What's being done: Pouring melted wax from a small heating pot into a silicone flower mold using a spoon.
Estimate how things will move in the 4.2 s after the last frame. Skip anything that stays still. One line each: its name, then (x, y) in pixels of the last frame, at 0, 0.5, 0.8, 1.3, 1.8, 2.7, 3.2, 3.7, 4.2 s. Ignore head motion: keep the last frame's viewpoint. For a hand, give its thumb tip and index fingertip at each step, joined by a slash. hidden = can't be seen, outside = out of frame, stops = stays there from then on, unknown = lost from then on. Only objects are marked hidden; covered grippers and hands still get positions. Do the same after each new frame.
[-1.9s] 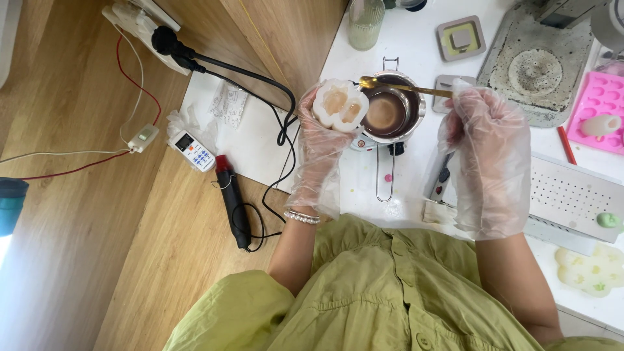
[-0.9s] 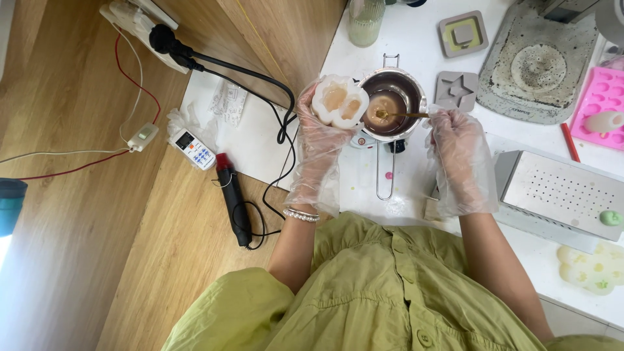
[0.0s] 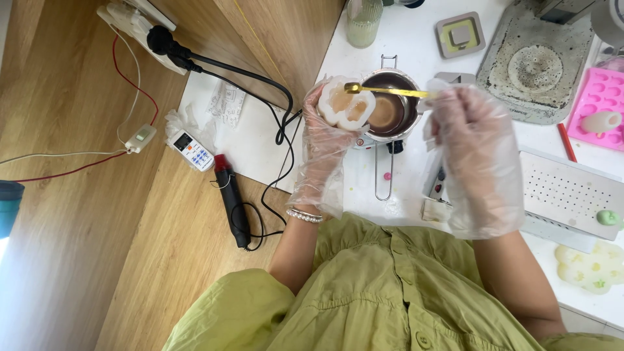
white silicone flower mold: (346, 103) (347, 106) (344, 106) (338, 105) (348, 104) (343, 105) (343, 106) (355, 108) (365, 114)
long gold spoon: (395, 92) (420, 95) (407, 112) (414, 102) (391, 102) (402, 122) (415, 90) (418, 91) (424, 102)
left hand: (374, 127)/(326, 85) (372, 130)/(328, 87) (370, 131)/(324, 88) (366, 123)/(317, 89) (371, 133)/(328, 87) (371, 126)/(322, 87) (371, 126)/(322, 88) (379, 140)/(335, 83) (383, 149)/(355, 86)
right hand: (440, 92)/(422, 109) (458, 98)/(443, 110) (433, 111)/(425, 123) (452, 101)/(443, 116) (424, 105)/(414, 130) (428, 120)/(421, 133) (467, 92)/(453, 107) (469, 98)/(469, 136) (488, 100)/(488, 133)

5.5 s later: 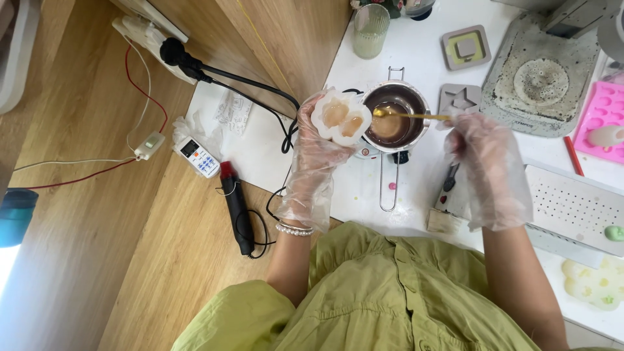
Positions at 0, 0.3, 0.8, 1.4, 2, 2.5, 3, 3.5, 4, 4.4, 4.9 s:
white silicone flower mold: (341, 117) (358, 115) (360, 115) (342, 116) (358, 116) (369, 117) (374, 122) (370, 121) (374, 124) (375, 125) (383, 136)
long gold spoon: (417, 116) (428, 98) (439, 91) (406, 128) (424, 104) (414, 125) (427, 129) (440, 134) (460, 103) (463, 101) (436, 96)
left hand: (359, 143)/(325, 98) (382, 144)/(343, 92) (384, 146)/(344, 89) (362, 144)/(325, 95) (383, 145)/(343, 92) (393, 151)/(355, 91) (399, 154)/(360, 91) (395, 153)/(355, 92) (397, 160)/(359, 95) (396, 159)/(361, 95) (398, 177)/(382, 99)
right hand: (457, 113)/(448, 122) (490, 94)/(478, 109) (495, 98)/(480, 106) (436, 124)/(428, 134) (481, 107)/(469, 119) (459, 140)/(459, 138) (466, 158)/(475, 148) (471, 163)/(478, 159) (495, 145)/(480, 153) (478, 141)/(468, 139) (486, 97)/(477, 95)

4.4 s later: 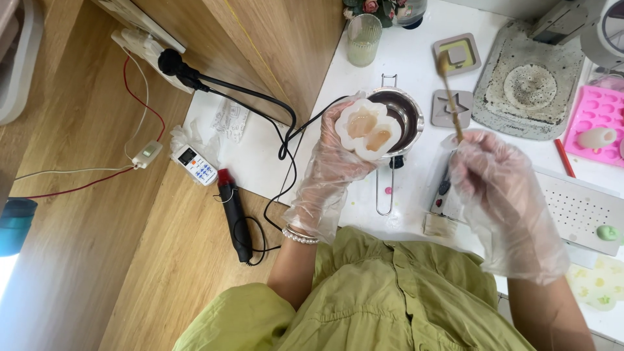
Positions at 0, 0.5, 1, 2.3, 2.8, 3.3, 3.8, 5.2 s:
white silicone flower mold: (369, 130) (377, 140) (374, 139) (372, 129) (371, 131) (382, 125) (379, 122) (376, 120)
long gold spoon: (452, 105) (427, 100) (430, 105) (420, 124) (412, 130) (435, 131) (442, 129) (426, 149)
left hand: (390, 162)/(355, 101) (392, 179)/(374, 105) (391, 177)/(369, 106) (387, 161)/(360, 101) (389, 161)/(358, 105) (399, 162)/(370, 94) (394, 157)/(365, 93) (393, 151)/(360, 90)
right hand: (468, 144)/(459, 142) (474, 101)/(466, 99) (506, 99)/(473, 95) (453, 153)/(452, 138) (441, 170)/(436, 151) (467, 170)/(460, 158) (480, 173)/(473, 155) (464, 194)/(452, 168)

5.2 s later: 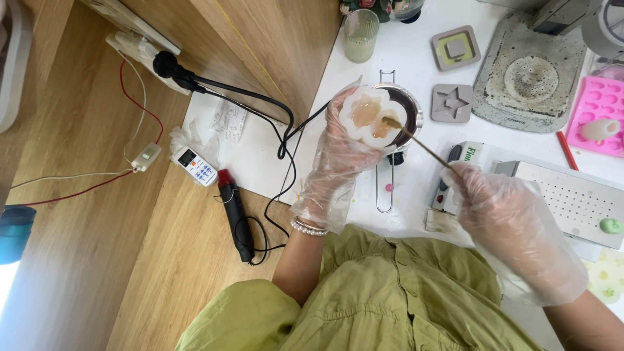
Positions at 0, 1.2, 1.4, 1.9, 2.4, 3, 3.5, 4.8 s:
white silicone flower mold: (372, 118) (381, 120) (381, 121) (376, 124) (379, 129) (374, 122) (364, 122) (344, 120)
long gold spoon: (423, 146) (405, 122) (418, 116) (409, 125) (400, 131) (406, 130) (421, 133) (399, 110)
left hand: (390, 149)/(355, 88) (397, 157)/(365, 89) (397, 156)/(365, 91) (391, 160)/(362, 96) (391, 159)/(364, 101) (394, 155)/(360, 96) (385, 154)/(349, 96) (367, 150)/(328, 101)
right hand: (463, 191)/(450, 164) (442, 165)/(434, 150) (450, 154)/(441, 148) (452, 167)/(439, 148) (420, 167)/(418, 166) (436, 166)/(428, 156) (441, 164)/(437, 155) (432, 122)/(430, 128)

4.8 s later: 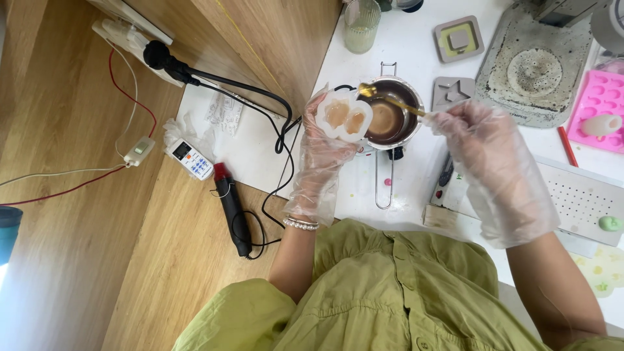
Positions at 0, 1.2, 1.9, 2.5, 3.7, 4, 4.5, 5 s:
long gold spoon: (402, 104) (397, 125) (388, 107) (410, 111) (389, 109) (410, 113) (394, 120) (378, 120)
left hand: (368, 145)/(328, 95) (353, 137)/(318, 96) (367, 138)/(327, 92) (370, 142)/(326, 95) (371, 139)/(334, 91) (359, 136)/(322, 95) (352, 142)/(316, 101) (369, 139)/(331, 96)
right hand: (436, 118)/(433, 123) (413, 130)/(421, 138) (429, 119)/(419, 123) (434, 120)/(446, 133) (419, 130)/(424, 134) (433, 121)/(434, 137) (418, 122)/(418, 131) (407, 137)/(419, 149)

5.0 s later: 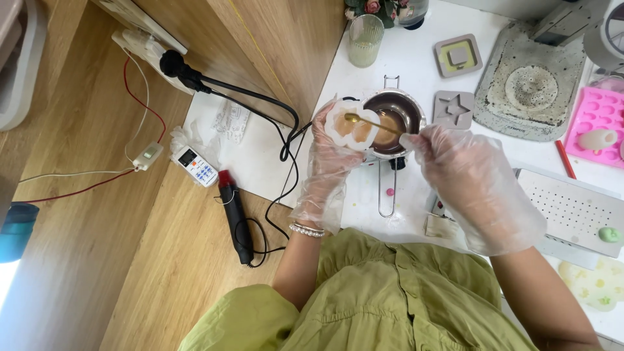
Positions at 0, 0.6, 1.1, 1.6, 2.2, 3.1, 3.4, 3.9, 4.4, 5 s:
white silicone flower mold: (352, 125) (349, 123) (338, 125) (350, 122) (339, 122) (348, 121) (351, 120) (346, 122) (341, 123) (359, 122)
long gold spoon: (381, 127) (406, 130) (394, 131) (386, 118) (407, 122) (388, 115) (397, 111) (405, 130) (409, 110) (409, 107)
left hand: (371, 146)/(335, 104) (371, 151)/(335, 103) (355, 145)/(323, 106) (372, 148)/(335, 100) (359, 140)/(322, 104) (369, 144)/(331, 100) (376, 142)/(336, 99) (366, 144)/(329, 102) (366, 139)/(325, 104) (382, 146)/(342, 102)
right hand: (410, 143)/(421, 155) (432, 137)/(442, 154) (412, 133)/(415, 141) (416, 133)/(417, 140) (426, 128)/(439, 147) (420, 129)/(416, 137) (432, 130)/(434, 131) (418, 133)/(432, 145) (447, 117)/(439, 126) (445, 128)/(441, 128)

